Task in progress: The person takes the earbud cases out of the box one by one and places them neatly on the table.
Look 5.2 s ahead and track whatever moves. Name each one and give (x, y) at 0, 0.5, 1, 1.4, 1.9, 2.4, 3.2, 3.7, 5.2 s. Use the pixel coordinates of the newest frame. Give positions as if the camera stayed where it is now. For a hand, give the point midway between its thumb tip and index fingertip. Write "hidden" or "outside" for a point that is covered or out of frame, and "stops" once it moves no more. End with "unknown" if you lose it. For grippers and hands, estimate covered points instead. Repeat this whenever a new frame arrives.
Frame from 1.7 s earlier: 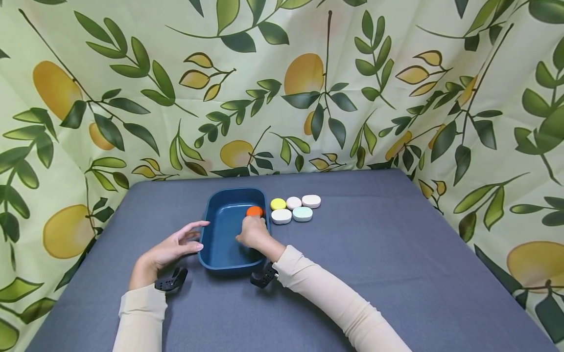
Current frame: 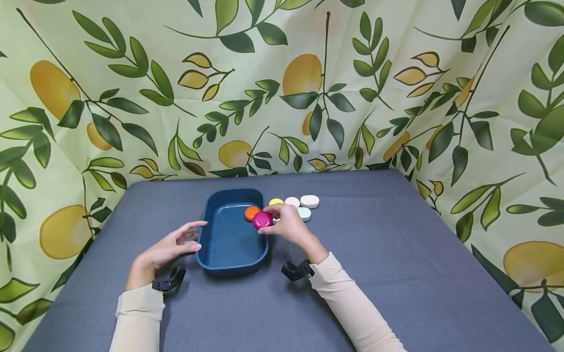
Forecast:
magenta round earbud case: (263, 221) (290, 211) (313, 208) (319, 211) stops
right hand: (262, 223) (291, 213) (314, 210) (322, 213) (322, 214) (321, 213) (285, 229) (257, 250) (258, 249)

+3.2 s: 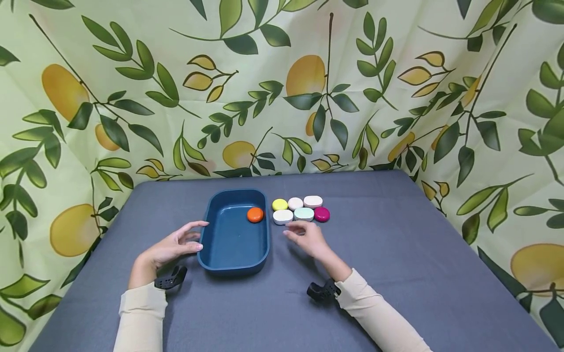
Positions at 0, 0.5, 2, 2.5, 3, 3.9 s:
orange round earbud case: (255, 214) (255, 214) (255, 214) (251, 212) (260, 205) (291, 227)
left hand: (205, 237) (206, 228) (257, 215) (253, 211) (262, 206) (294, 229)
right hand: (288, 230) (260, 250) (261, 248) (255, 247) (258, 243) (328, 207)

